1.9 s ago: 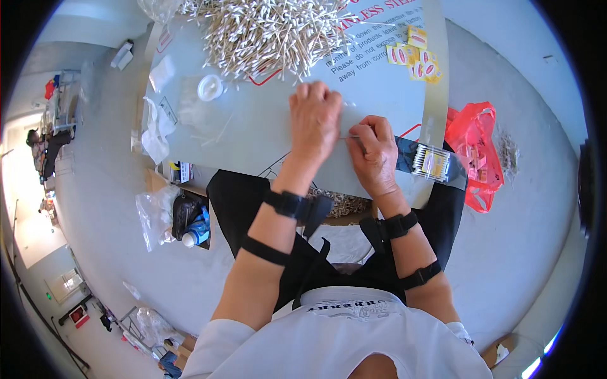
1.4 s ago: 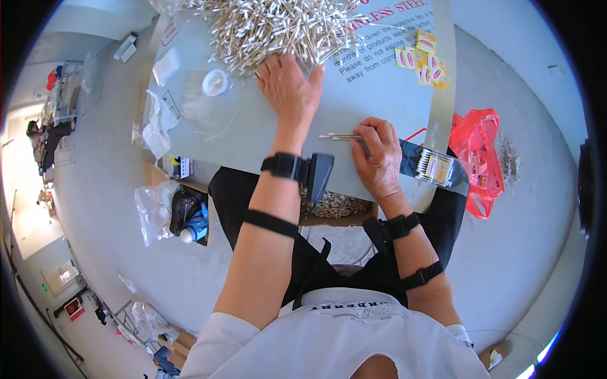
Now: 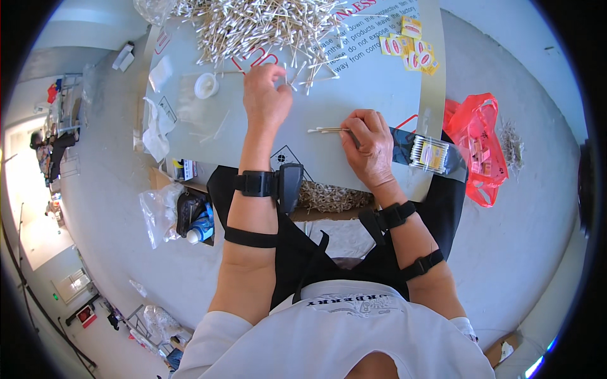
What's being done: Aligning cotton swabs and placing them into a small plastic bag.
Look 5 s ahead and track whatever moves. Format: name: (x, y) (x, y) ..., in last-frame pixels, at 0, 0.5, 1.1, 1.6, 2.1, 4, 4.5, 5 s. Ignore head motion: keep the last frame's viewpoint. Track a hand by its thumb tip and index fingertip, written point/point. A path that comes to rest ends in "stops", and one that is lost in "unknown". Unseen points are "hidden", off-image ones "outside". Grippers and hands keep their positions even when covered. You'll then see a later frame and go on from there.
left hand: (283, 87)/(284, 73) (326, 86)/(323, 83) (333, 94)/(332, 91) (316, 105)/(317, 100) (304, 113)/(304, 109) unknown
right hand: (347, 134)/(348, 129) (348, 133)/(349, 129) (346, 134)/(347, 129) (347, 135)/(347, 129) (348, 136)/(346, 131) (349, 138)/(349, 129) (346, 139)/(346, 116) (345, 140)/(342, 127)

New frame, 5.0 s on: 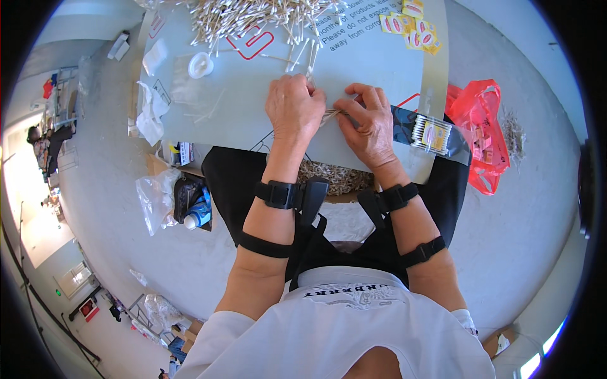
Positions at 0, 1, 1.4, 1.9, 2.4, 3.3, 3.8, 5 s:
bunch of cotton swabs: (331, 114) (335, 111) (342, 110) (333, 107) (334, 107) (340, 105) (350, 108) (376, 118)
left hand: (319, 92)/(307, 94) (319, 69)/(308, 68) (319, 90)/(316, 88) (265, 62)/(272, 57) (305, 75)/(308, 69) (327, 100)/(328, 91) (363, 117)/(348, 74) (360, 108)/(366, 102)
right hand: (344, 119)/(341, 105) (342, 118)/(346, 91) (341, 117)/(348, 88) (341, 118)/(347, 91) (342, 119)/(347, 92) (345, 124)/(350, 106) (390, 114)/(392, 102) (396, 120)/(397, 113)

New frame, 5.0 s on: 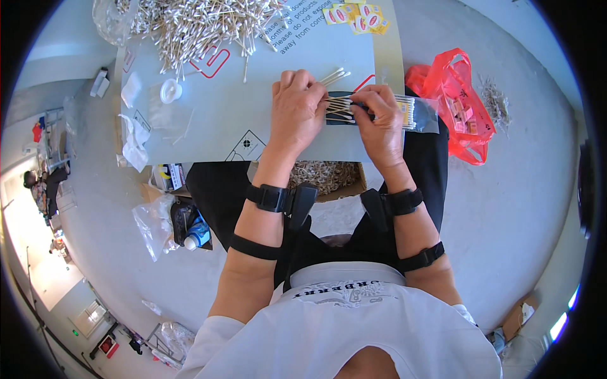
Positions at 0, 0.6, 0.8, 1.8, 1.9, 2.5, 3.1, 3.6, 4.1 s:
small clear plastic bag with yellow label: (416, 114) (416, 114) (416, 114) (416, 114) (416, 114) (416, 114) (404, 112) (393, 111) (392, 112)
bunch of cotton swabs: (339, 109) (331, 109) (333, 106) (333, 105) (333, 105) (343, 105) (364, 107) (369, 108) (392, 111)
left hand: (320, 103)/(324, 95) (314, 74)/(315, 70) (313, 84)/(319, 82) (295, 79)/(300, 61) (292, 81)/(293, 63) (344, 129)/(333, 87) (366, 133)/(358, 90) (370, 103)/(350, 67) (378, 92)/(365, 64)
right hand: (357, 106)/(356, 99) (349, 110)/(350, 107) (354, 103)/(355, 101) (359, 82)/(355, 66) (357, 88)/(357, 69) (353, 121)/(350, 96) unknown

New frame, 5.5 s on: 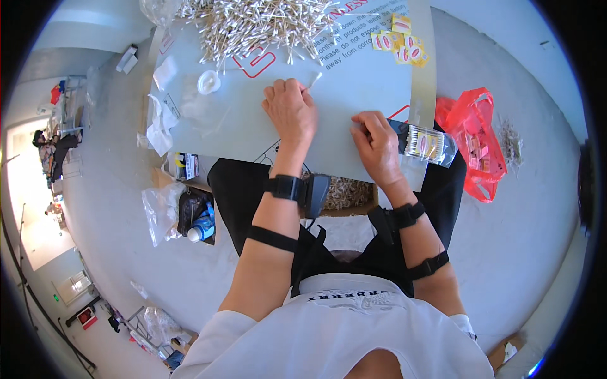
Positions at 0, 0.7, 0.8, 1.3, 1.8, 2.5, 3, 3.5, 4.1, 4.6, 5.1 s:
bunch of cotton swabs: hidden hidden hidden hidden (326, 64) (323, 78) (337, 104) (338, 109) (335, 120) stops
single cotton swab: (312, 82) (329, 108) (328, 107) hidden hidden hidden hidden hidden hidden hidden hidden
left hand: (303, 93)/(300, 91) (296, 57)/(303, 47) (298, 57)/(306, 47) (310, 68)/(302, 68) (315, 78)/(307, 80) (309, 81)/(309, 78) (312, 90)/(319, 86) (299, 55)/(290, 54) (289, 72)/(286, 73) (295, 65)/(292, 66) (290, 72)/(287, 75)
right hand: (358, 130)/(358, 121) (345, 116)/(348, 106) (346, 116)/(349, 107) (349, 183)/(351, 177) (357, 134)/(362, 132) (356, 124)/(361, 116) (353, 122)/(353, 92) (342, 120)/(351, 94) (348, 126)/(354, 115) (350, 128)/(353, 117) unknown

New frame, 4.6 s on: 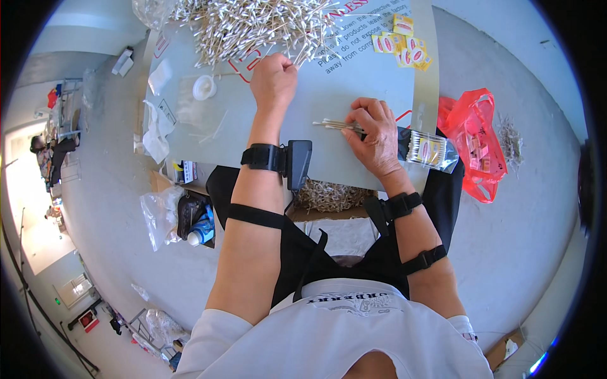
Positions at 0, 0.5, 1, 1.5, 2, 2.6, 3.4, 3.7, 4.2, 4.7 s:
left hand: (293, 67)/(290, 68) (288, 75)/(285, 78) (285, 79)/(280, 80) (329, 110)/(328, 106) (288, 79)/(290, 69) (300, 77)/(299, 73) (301, 100)/(300, 96) (324, 106)/(322, 103) (308, 80)/(305, 78) (326, 99)/(326, 99)

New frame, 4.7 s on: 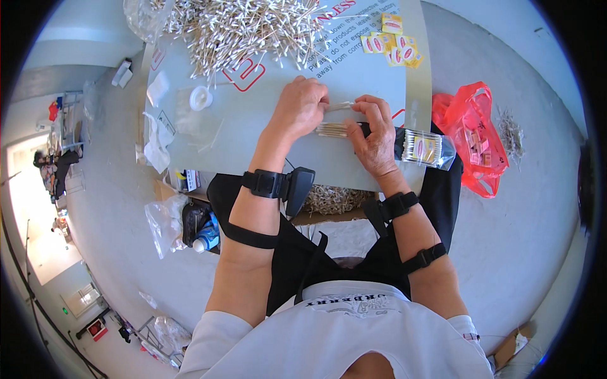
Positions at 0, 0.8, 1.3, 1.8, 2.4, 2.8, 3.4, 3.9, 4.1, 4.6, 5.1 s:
bunch of cotton swabs: (334, 130) (335, 130) (340, 130) (340, 135) (347, 136) (343, 133) (348, 130) (354, 127) stops
left hand: (320, 103)/(320, 103) (318, 83)/(316, 81) (355, 132)/(330, 90) (328, 113)/(307, 82) (335, 136)/(339, 128) (329, 102)/(329, 98) (321, 111)/(317, 88) (354, 149)/(344, 102) (357, 159)/(346, 107) (359, 158)/(347, 106) unknown
right hand: (350, 124)/(356, 111) (366, 117)/(364, 103) (375, 108)/(374, 100) (376, 103)/(375, 96) (375, 117)/(376, 110) (379, 118)/(378, 111) (383, 117)/(379, 103) (384, 130)/(384, 120) (377, 143)/(373, 136) (374, 145)/(371, 137) (371, 139)/(370, 130)

